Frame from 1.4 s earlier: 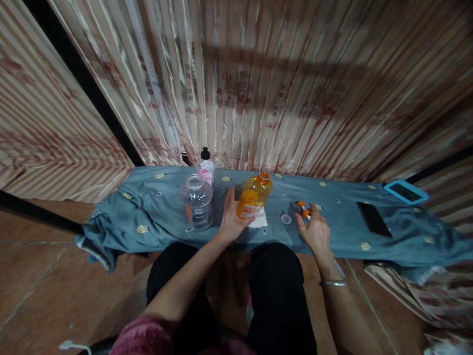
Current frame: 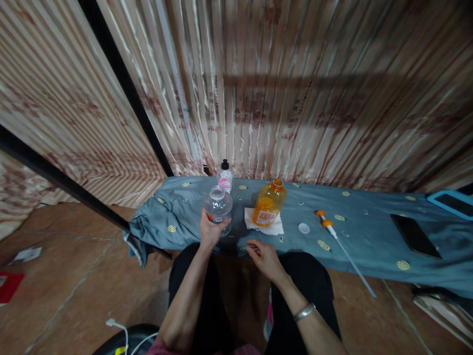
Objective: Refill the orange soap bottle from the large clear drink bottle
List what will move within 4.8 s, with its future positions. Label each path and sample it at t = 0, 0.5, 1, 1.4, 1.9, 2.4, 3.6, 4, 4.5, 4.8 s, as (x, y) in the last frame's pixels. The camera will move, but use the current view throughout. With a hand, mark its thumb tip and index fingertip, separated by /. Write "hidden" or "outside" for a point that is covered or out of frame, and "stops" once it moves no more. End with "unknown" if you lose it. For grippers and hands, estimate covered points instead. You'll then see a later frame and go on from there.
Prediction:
large clear drink bottle: (219, 208) (246, 228) (288, 229) (309, 229) (311, 234) (299, 233) (308, 234) (309, 234) (317, 238) (321, 241)
left hand: (230, 218)/(214, 208) (264, 247)/(246, 223) (308, 251)/(289, 222) (280, 211)/(254, 180) (278, 208)/(260, 178) (275, 206)/(266, 185) (277, 208)/(272, 187) stops
right hand: (244, 247)/(244, 245) (264, 237)/(247, 237) (310, 254)/(293, 247) (328, 253)/(304, 237) (333, 256)/(307, 243) (321, 257)/(301, 245) (329, 259)/(318, 252) (331, 257)/(321, 252) (351, 262)/(332, 254) (353, 271)/(337, 260)

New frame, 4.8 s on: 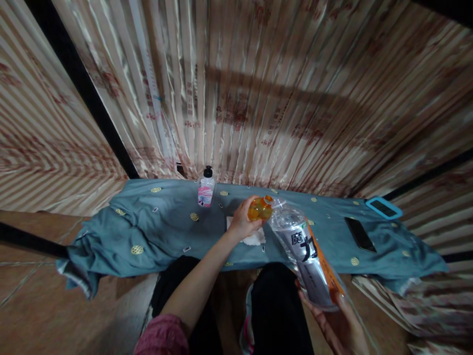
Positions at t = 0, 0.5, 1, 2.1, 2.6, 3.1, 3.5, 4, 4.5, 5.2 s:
right hand: (335, 285)/(319, 273) (331, 297)/(318, 275) (329, 299)/(320, 273) (328, 306)/(320, 275) (328, 308)/(319, 277) (328, 307)/(321, 277) (325, 305)/(319, 277) (329, 309)/(321, 282) (322, 305)/(319, 286) (321, 307)/(320, 284)

